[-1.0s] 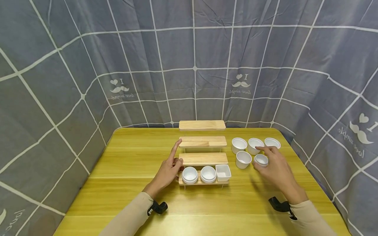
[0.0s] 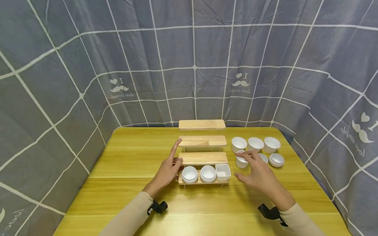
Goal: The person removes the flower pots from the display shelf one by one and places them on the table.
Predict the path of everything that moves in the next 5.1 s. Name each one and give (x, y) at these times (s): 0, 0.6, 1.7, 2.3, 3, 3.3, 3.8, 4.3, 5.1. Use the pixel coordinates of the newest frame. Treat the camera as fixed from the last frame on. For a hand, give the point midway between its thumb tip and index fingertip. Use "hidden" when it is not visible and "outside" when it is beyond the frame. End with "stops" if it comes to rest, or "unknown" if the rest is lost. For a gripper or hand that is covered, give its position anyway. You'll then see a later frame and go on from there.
square white flower pot: (223, 172) (223, 172) (223, 172) (223, 172) (223, 172) (224, 171) (228, 170) (237, 170) (246, 170)
right hand: (235, 164) (225, 170) (218, 173) (219, 172) (219, 172) (220, 171) (225, 170) (233, 170) (242, 172)

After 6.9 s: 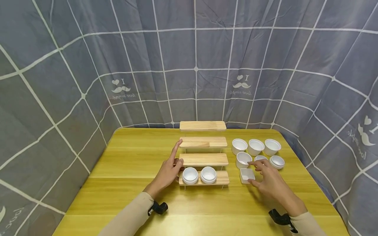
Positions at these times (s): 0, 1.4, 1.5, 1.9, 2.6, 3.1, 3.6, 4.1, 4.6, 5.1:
round white flower pot: (209, 175) (209, 175) (209, 175) (209, 175) (209, 175) (209, 175) (209, 176) (209, 177) (213, 176) (219, 175)
right hand: (247, 173) (224, 172) (222, 172) (214, 175) (209, 175) (206, 175) (207, 177) (207, 179) (210, 178) (216, 176)

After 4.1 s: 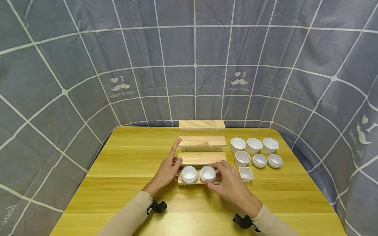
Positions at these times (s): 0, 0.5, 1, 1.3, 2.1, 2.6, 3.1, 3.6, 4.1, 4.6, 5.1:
round white flower pot: (207, 174) (211, 173) (217, 171) (220, 171) (233, 167) (240, 164) (252, 163) (260, 164) (264, 166) (264, 168) (265, 170)
right hand: (206, 175) (208, 175) (215, 173) (218, 172) (231, 167) (239, 165) (250, 164) (258, 164) (262, 166) (263, 168) (263, 170)

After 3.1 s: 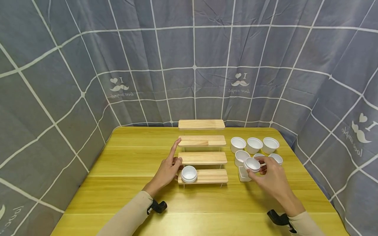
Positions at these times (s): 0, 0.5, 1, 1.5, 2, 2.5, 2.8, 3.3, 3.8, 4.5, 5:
round white flower pot: (252, 165) (261, 166) (265, 168) (265, 170) stops
right hand: (250, 166) (259, 166) (262, 168) (264, 170) (263, 172) (263, 173) (263, 171) (266, 168) (265, 164) (239, 160) (213, 164)

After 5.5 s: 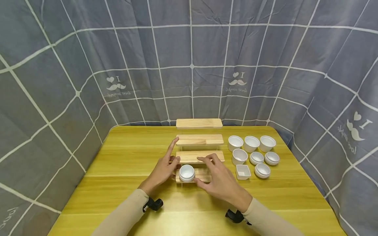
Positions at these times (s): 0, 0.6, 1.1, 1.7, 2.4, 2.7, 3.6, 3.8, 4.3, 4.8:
round white flower pot: (187, 173) (187, 173) (187, 173) (187, 173) (187, 173) (188, 173) (194, 171) (197, 171) (204, 169) (211, 167)
right hand: (194, 170) (186, 172) (183, 173) (184, 174) (184, 174) (185, 174) (190, 173) (193, 172) (201, 170) (209, 168)

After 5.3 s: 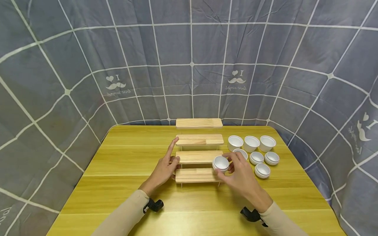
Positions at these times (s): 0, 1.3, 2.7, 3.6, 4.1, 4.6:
round white flower pot: (221, 164) (263, 160) (279, 164) stops
right hand: (219, 165) (259, 160) (277, 164) (277, 166) (278, 166) (278, 157)

